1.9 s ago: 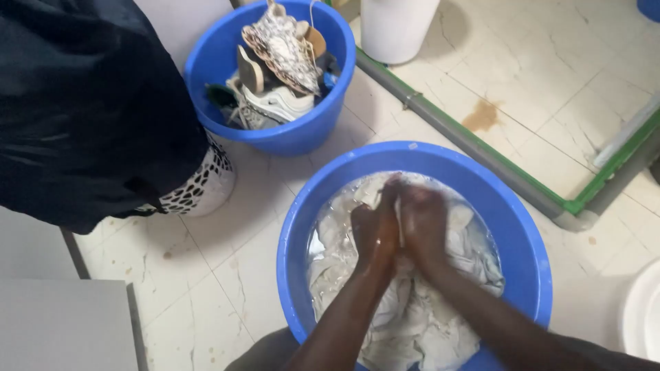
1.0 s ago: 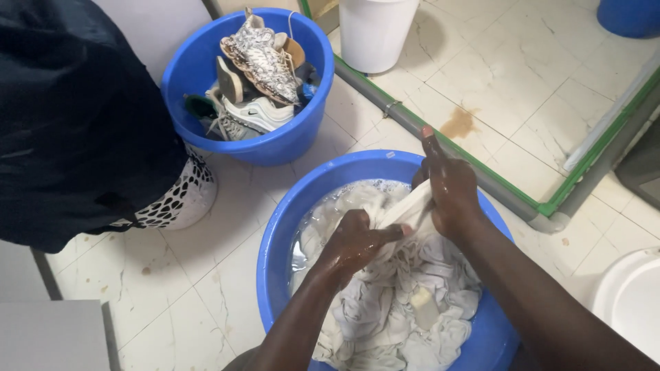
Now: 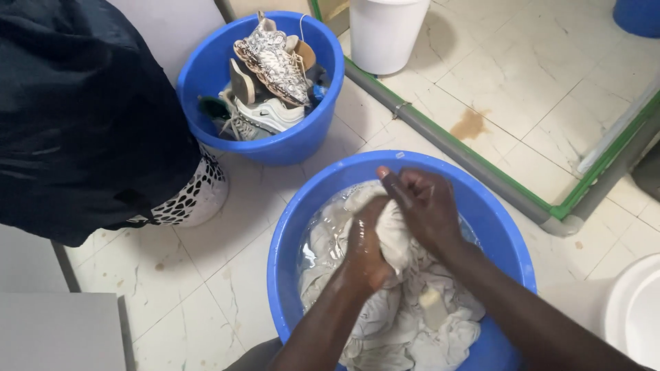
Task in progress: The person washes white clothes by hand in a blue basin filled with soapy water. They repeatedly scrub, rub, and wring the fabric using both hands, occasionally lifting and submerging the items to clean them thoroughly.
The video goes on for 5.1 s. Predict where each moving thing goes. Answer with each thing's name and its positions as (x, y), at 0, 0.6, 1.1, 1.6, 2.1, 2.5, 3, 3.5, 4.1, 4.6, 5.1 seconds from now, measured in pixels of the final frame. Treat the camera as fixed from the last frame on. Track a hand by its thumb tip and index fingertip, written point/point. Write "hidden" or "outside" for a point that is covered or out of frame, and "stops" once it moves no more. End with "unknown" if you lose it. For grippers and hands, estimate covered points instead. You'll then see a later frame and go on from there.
off-white garment: (394, 235) (411, 221) (397, 220) (386, 205) (395, 214) (412, 208) (400, 240) (398, 233) (424, 207) (408, 209) (421, 190)
left hand: (395, 201)/(411, 193) (404, 189)/(396, 212) (381, 237)/(393, 221) (366, 196)/(372, 200) (362, 202)/(360, 201) (369, 208)/(394, 210) (402, 199)/(415, 211) (372, 206)/(401, 216) (397, 220)/(390, 224) (380, 199)/(370, 197) (325, 220)/(323, 214)
right hand: (393, 189)/(400, 197) (419, 181)/(413, 192) (406, 210)/(392, 190) (384, 225)/(397, 206) (404, 195)/(415, 199) (423, 154)/(437, 164) (395, 217)/(405, 207) (389, 190)/(381, 184) (434, 143)/(417, 147) (423, 192)/(417, 181) (500, 133)/(521, 142)

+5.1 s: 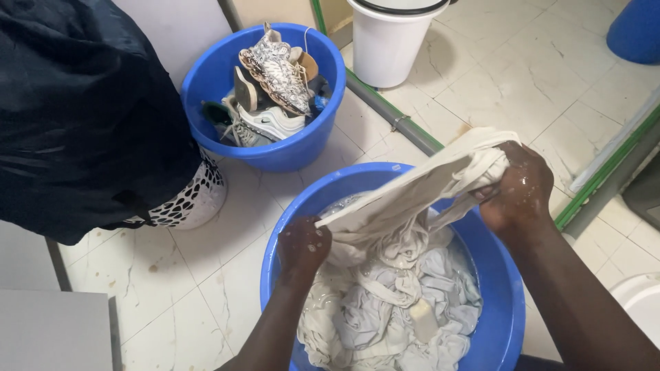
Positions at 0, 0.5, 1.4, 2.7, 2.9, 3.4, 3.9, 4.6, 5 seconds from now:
off-white garment: (412, 201) (388, 231) (369, 226) (378, 219) (388, 218) (394, 217) (367, 221) (369, 240) (373, 254)
left hand: (319, 227)/(317, 221) (355, 196)/(347, 200) (369, 243)/(362, 220) (371, 207)/(366, 178) (366, 234)/(358, 189) (344, 198)/(346, 201) (327, 178)/(333, 191) (367, 232)/(368, 211) (369, 207)/(386, 216)
right hand: (488, 149)/(508, 159) (417, 195)/(410, 187) (380, 229)/(380, 218) (365, 223)/(380, 213) (400, 199)/(394, 200) (441, 198)/(428, 180) (398, 224)/(398, 213) (327, 240)/(332, 248) (366, 216)/(374, 243)

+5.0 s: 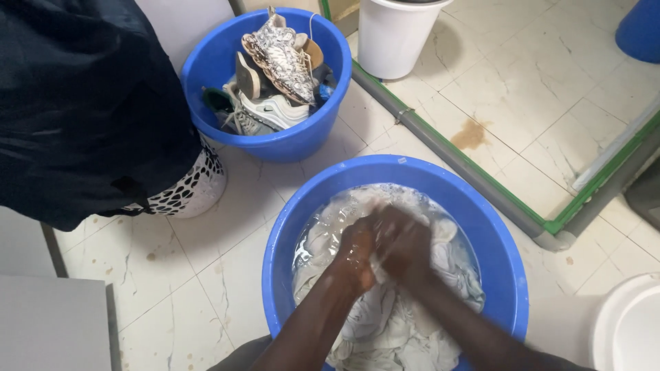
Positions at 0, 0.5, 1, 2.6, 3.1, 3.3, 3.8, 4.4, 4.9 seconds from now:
off-white garment: (379, 247) (389, 227) (413, 209) (411, 246) (379, 238) (392, 224) (390, 221) (400, 223) (382, 242)
left hand: (378, 199)/(394, 208) (366, 189)/(379, 186) (366, 217)/(363, 202) (408, 217)/(407, 228) (359, 217)/(366, 221) (386, 195)/(382, 197) (361, 174)/(362, 179) (405, 199)/(394, 210) (382, 234)/(384, 209)
right hand: (373, 209)/(381, 236) (422, 230)/(418, 200) (440, 168)/(430, 166) (404, 215)/(399, 208) (364, 223)/(369, 229) (406, 190)/(407, 195) (401, 204)/(401, 200) (389, 224)/(383, 182) (352, 259)/(361, 235)

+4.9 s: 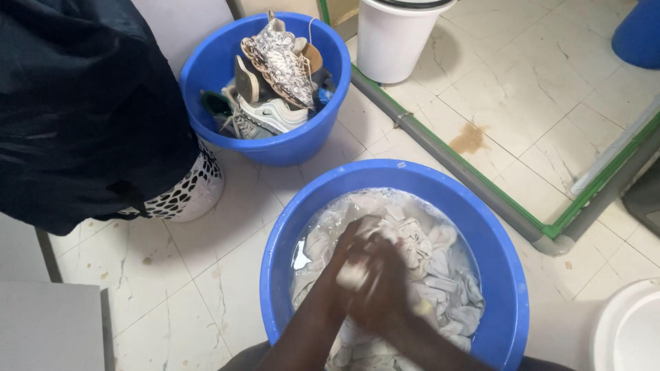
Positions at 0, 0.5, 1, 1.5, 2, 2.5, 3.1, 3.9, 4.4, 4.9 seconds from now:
off-white garment: (379, 247) (375, 236) (397, 249) (383, 242) (394, 239) (384, 229) (387, 246) (373, 245) (387, 240) (374, 243)
left hand: (379, 240)/(381, 214) (380, 237)/(377, 236) (392, 190)/(379, 217) (388, 201)/(372, 219) (389, 216)/(408, 221) (369, 205)/(373, 219) (379, 229)/(377, 225) (369, 269)/(360, 272) (381, 250)/(386, 212) (376, 268)/(366, 263)
right hand: (349, 265)/(359, 241) (363, 244)/(360, 253) (401, 263)/(404, 206) (370, 217)/(388, 223) (393, 204)/(395, 190) (370, 235)/(380, 221) (396, 244)/(399, 209) (389, 234)/(382, 211) (391, 249)/(386, 220) (388, 261)/(386, 247)

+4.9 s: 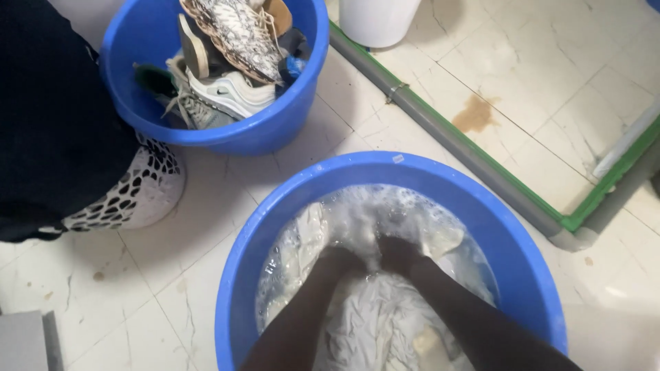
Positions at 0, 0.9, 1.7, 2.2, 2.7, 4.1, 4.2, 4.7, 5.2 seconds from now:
off-white garment: (366, 242) (404, 260) (410, 220) (385, 256) (406, 269) (330, 234) (329, 238) (365, 214) (455, 186)
left hand: (369, 275)/(358, 266) (440, 306)/(388, 219) (408, 270)/(392, 181) (428, 281)/(428, 265) (425, 290)/(444, 273) (348, 229)/(371, 240) (340, 251)/(374, 243) (388, 215)/(404, 225) (451, 340)/(431, 282)
right hand: (383, 263)/(380, 245) (381, 312)/(393, 233) (445, 265)/(414, 159) (408, 247)/(403, 172) (407, 248)/(397, 228) (360, 312)/(404, 246) (361, 282)/(411, 226) (380, 244)/(387, 191) (439, 249)/(425, 203)

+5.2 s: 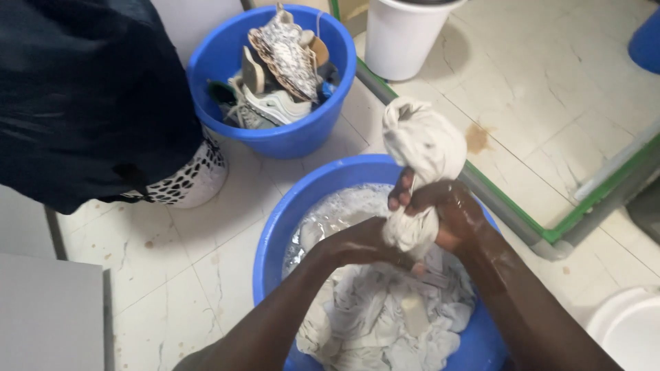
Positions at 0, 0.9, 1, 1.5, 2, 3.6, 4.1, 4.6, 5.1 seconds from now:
off-white garment: (423, 170) (409, 169) (403, 171) (427, 163) (420, 175) hidden hidden hidden hidden
pale greyish-white garment: (366, 299) (366, 299) (366, 299) (366, 299) (366, 299) (366, 299) (371, 286) (372, 234) (354, 212)
left hand: (413, 266)/(408, 243) (378, 180)/(390, 167) (376, 183)/(374, 160) (399, 181)/(417, 182) (395, 226)/(405, 211) (380, 208)/(384, 201) (356, 288)/(350, 278) (358, 192)/(361, 205) (359, 166)/(346, 165)
right hand: (410, 210)/(403, 180) (399, 208)/(386, 178) (394, 209)/(382, 181) (424, 170)/(401, 149) (405, 185)/(393, 175) unknown

